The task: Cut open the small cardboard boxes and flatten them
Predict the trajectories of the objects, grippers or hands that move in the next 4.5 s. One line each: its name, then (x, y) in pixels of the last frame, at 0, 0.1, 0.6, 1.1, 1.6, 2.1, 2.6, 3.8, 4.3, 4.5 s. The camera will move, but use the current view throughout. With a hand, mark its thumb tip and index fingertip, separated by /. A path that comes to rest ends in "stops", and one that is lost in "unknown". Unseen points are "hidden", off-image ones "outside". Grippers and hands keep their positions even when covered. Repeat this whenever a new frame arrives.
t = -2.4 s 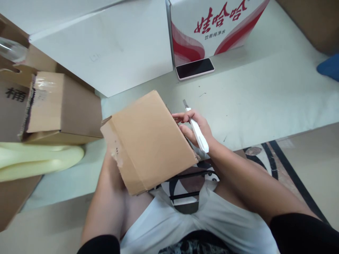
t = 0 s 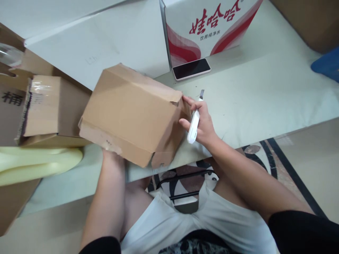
small brown cardboard mailer box: (135, 116) (138, 110) (143, 115) (150, 117) stops
white utility knife: (195, 121) (193, 119) (182, 125) (182, 125) (182, 124) (182, 126) (182, 126) (178, 128) stops
left hand: (102, 124)/(115, 121) (102, 123)/(115, 119) (89, 129)/(111, 114) (119, 123)/(120, 121) (114, 124)/(121, 123) (127, 128)/(124, 123) (126, 128)/(125, 120) (126, 128)/(126, 125) stops
right hand: (179, 121)/(189, 112) (178, 121)/(187, 111) (176, 131)/(175, 125) (178, 130)/(175, 124) (178, 129)/(175, 122) (178, 131)/(174, 125) (178, 130)/(175, 124) (176, 130)/(171, 126) stops

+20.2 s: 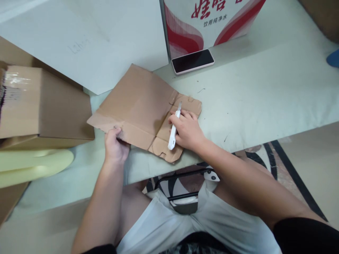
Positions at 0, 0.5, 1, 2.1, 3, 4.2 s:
small brown cardboard mailer box: (145, 113) (145, 113) (145, 112) (145, 112) (146, 114) (156, 127)
white utility knife: (174, 128) (174, 128) (174, 127) (173, 127) (175, 128) (207, 102)
right hand: (175, 129)/(168, 124) (174, 129)/(168, 124) (174, 129)/(168, 124) (174, 129)/(168, 124) (174, 129)/(168, 125) (195, 95)/(199, 96)

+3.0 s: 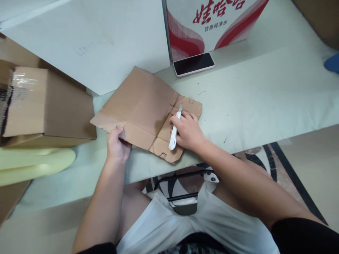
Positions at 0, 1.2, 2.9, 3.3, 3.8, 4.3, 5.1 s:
small brown cardboard mailer box: (147, 114) (158, 127) (159, 131) stops
white utility knife: (175, 128) (207, 104) (207, 62) (197, 70) (198, 72) (200, 74) (202, 75)
smartphone in a pink case: (194, 64) (194, 64) (187, 68) (184, 69) (184, 71) stops
left hand: (123, 128)/(120, 125) (126, 132)/(121, 127) (129, 129)/(127, 121) stops
right hand: (175, 130)/(169, 125) (196, 97)/(200, 98) (197, 70)/(205, 59) (188, 80)/(196, 66) (188, 82)/(197, 70) (194, 85)/(198, 71) (195, 86)/(199, 69)

